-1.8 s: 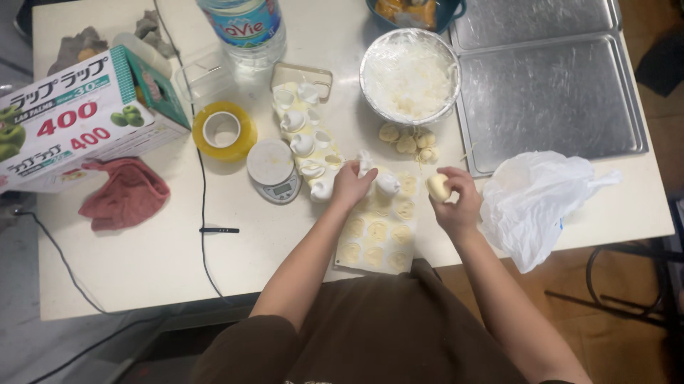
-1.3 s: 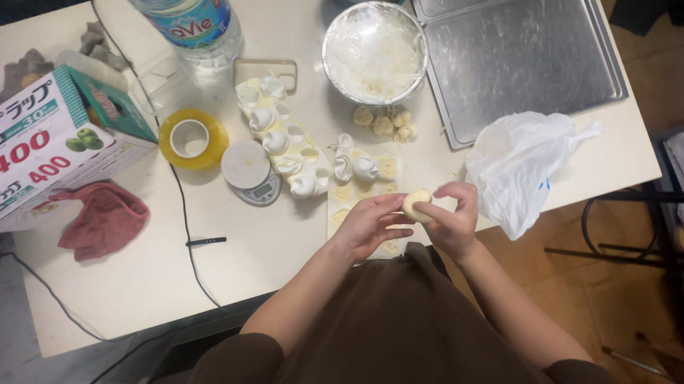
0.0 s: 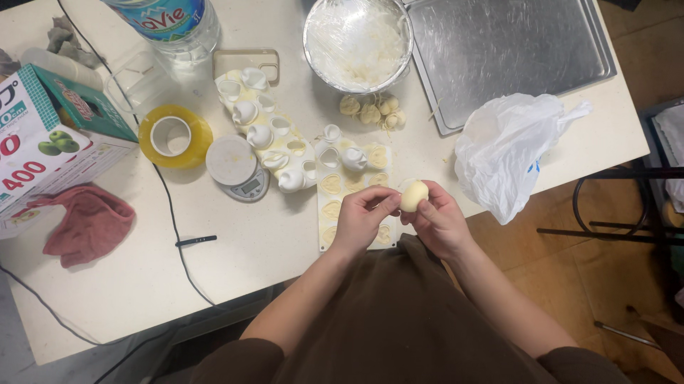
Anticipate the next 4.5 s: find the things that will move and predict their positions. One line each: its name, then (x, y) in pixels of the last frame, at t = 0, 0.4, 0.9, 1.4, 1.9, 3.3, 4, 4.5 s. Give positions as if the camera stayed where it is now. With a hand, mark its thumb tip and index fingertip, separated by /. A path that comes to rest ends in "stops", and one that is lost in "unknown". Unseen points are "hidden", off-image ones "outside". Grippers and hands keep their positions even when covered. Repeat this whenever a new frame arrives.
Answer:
pale yellow molded heart: (414, 196) (416, 191) (408, 193) (416, 198) (416, 196) (421, 203) (426, 204) (436, 213)
left hand: (397, 199)/(401, 197) (392, 188)/(396, 189) (384, 181)/(390, 183) (398, 193)/(403, 192) (394, 193)/(395, 197) (409, 203)/(411, 205) (409, 197)/(418, 203) (421, 208)/(422, 214)
right hand: (425, 200)/(415, 185) (427, 197)/(416, 181) (415, 200)/(410, 175) (423, 202)/(420, 177) (427, 200)/(419, 177) (435, 199)/(430, 185) (443, 201)/(428, 186) (452, 212)/(443, 194)

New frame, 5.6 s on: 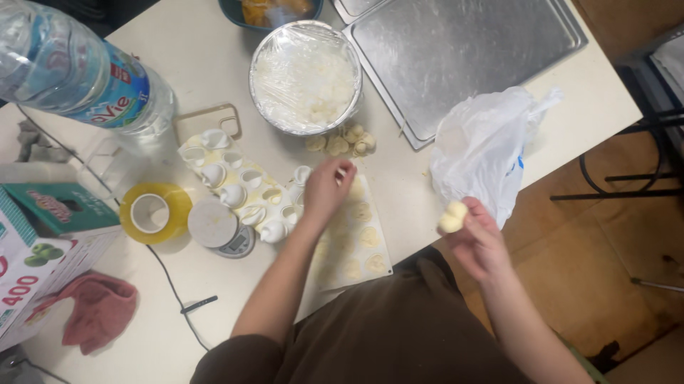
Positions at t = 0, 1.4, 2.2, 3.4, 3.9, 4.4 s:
pale yellow molded heart: (453, 217) (500, 157) hidden hidden hidden hidden
pale yellow molded heart: (348, 188) (348, 188) (348, 188) hidden (377, 221) (370, 191)
left hand: (353, 171)/(350, 170) (479, 219)/(474, 202) (326, 234)/(298, 232) (334, 181)/(334, 190) (343, 175)/(336, 183) (332, 190)/(329, 188)
right hand: (467, 214)/(462, 204) (514, 157)/(503, 147) (506, 167)/(505, 166) (340, 201)/(343, 205) (366, 194)/(364, 192) (358, 194)/(383, 165)

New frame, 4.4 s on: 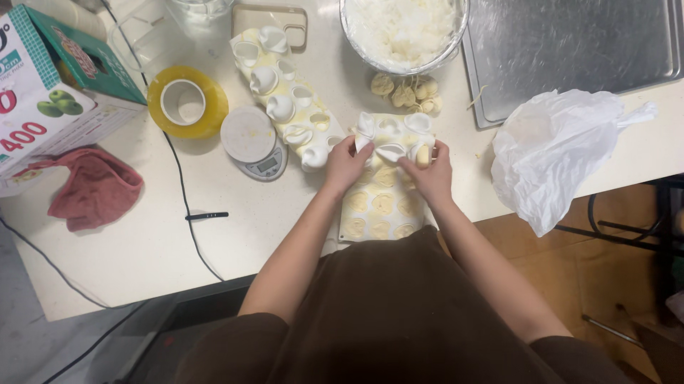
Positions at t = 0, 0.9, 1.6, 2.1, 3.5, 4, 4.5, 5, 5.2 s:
white silicone mold with filled heart cavities: (386, 177) (387, 178) (405, 176) (409, 165) (409, 165) (409, 165) (409, 165) (385, 169) (398, 169)
pale yellow molded heart: (423, 156) hidden (449, 147) (491, 136) (483, 191) (578, 223) (573, 159) hidden hidden
white plastic bag: (554, 153) (554, 153) (554, 153) (554, 153) (554, 153) (554, 153) (532, 149) (542, 148) (542, 148)
left hand: (372, 145)/(367, 142) (335, 237)/(333, 235) (392, 145)/(391, 138) (395, 98)/(393, 94) (405, 123)/(404, 116) (472, 183)/(479, 173) (472, 209)/(470, 205) (363, 146)/(326, 143) (392, 158)/(376, 152)
right hand: (398, 158)/(432, 136) (434, 127)/(420, 131) (440, 143)/(428, 147) (492, 134)/(472, 138) (483, 192)/(464, 176) (554, 224)/(537, 205) (560, 162)/(549, 153) (413, 196)/(420, 174) (414, 145)/(401, 156)

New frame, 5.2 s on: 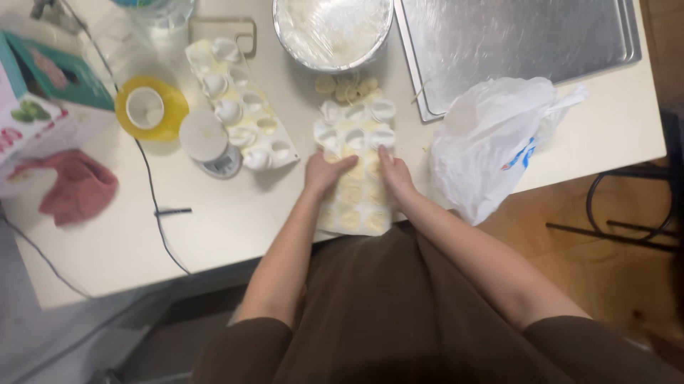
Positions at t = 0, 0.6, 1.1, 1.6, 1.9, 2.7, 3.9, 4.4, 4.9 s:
white silicone mold with filled heart cavities: (355, 167) (340, 168) (319, 181) (318, 194) (330, 174) (335, 168) (320, 163) stops
pale yellow molded heart: hidden hidden hidden hidden hidden (329, 191) (363, 160) (387, 149) (367, 165)
left hand: (355, 157)/(343, 152) (353, 190)/(348, 170) (339, 219)/(336, 192) (332, 233)/(332, 210) (326, 189)/(336, 189) (321, 172)/(326, 182) (357, 164)/(355, 157) (371, 171)/(366, 163) (357, 168)/(371, 170)
right hand: (377, 145)/(371, 156) (358, 153)/(366, 163) (342, 166)/(354, 179) (334, 166)/(348, 177) (362, 157)/(369, 156) (335, 198)/(340, 182) (390, 167)/(383, 164) (392, 146)/(392, 134) (379, 173)/(381, 161)

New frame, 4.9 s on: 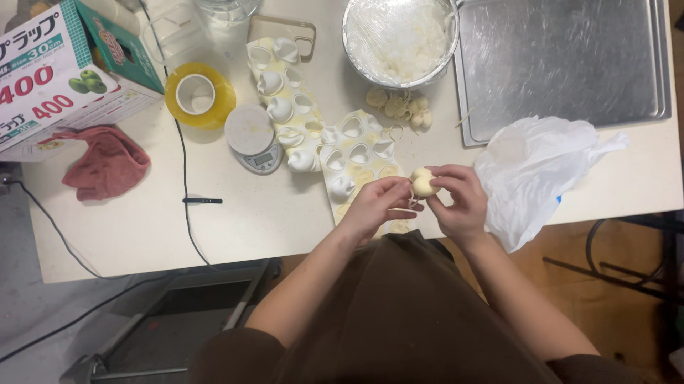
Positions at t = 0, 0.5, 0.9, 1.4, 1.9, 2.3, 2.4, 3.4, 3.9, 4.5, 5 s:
pale yellow molded heart: (423, 182) (407, 209) (407, 222) (412, 221) (420, 224) (407, 227) (406, 221) (429, 217) (455, 210) (533, 204) (555, 213)
left hand: (404, 183)/(415, 187) (395, 211)/(400, 209) (398, 222)/(403, 223) (401, 217)/(404, 221) (407, 216)/(409, 222) (396, 218)/(397, 223) (392, 214)/(393, 218) (416, 210)/(416, 215) (432, 204)/(430, 205) (392, 126)/(387, 125) (369, 113)/(364, 107)
right hand: (425, 192)/(433, 181) (400, 227)/(415, 212) (405, 234)/(419, 220) (407, 237)/(414, 206) (412, 240)/(421, 216) (400, 240)/(409, 219) (397, 232)/(407, 213) (419, 225)/(435, 213) (443, 219)/(457, 197) (511, 213)/(540, 189) (539, 218)/(559, 202)

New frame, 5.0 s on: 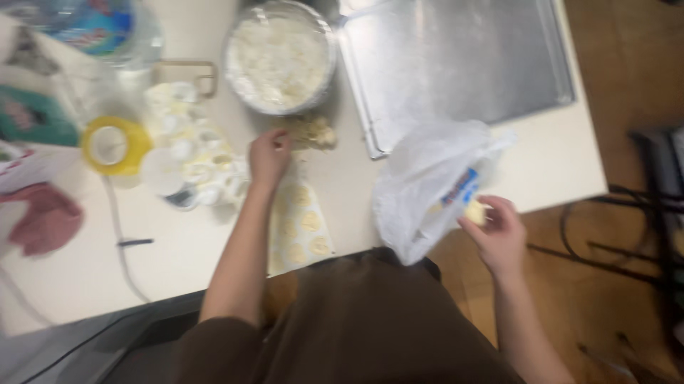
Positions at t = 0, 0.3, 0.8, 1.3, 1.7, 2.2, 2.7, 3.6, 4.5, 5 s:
white silicone mold with filled heart cavities: (293, 213) (293, 213) (291, 204) (286, 211) (282, 218) (283, 219) (270, 214) (270, 214) (274, 206) (276, 207)
pale yellow molded heart: (301, 195) (301, 195) (301, 195) (305, 209) (308, 219) (312, 231) (304, 209) (315, 207) (468, 199) hidden
white plastic bag: (431, 183) (434, 181) (434, 180) (434, 180) (434, 180) (434, 180) (434, 180) (434, 180) (434, 180) (409, 184)
left hand: (288, 135)/(284, 130) (253, 200)/(243, 192) (298, 198)/(283, 189) (290, 202)/(300, 198) (290, 193)/(294, 199) (284, 192)/(283, 196) (273, 194)/(278, 199) (271, 189)/(278, 194) (265, 197)/(268, 196) (281, 193)/(284, 193)
right hand: (461, 219)/(478, 200) (452, 194)/(462, 172) (364, 212)/(364, 198) (315, 179)/(315, 197) (309, 202)/(311, 200) (324, 203)/(318, 205) (313, 210)/(326, 189) (332, 193)/(329, 202) (483, 196)/(482, 192) (355, 216)/(371, 189)

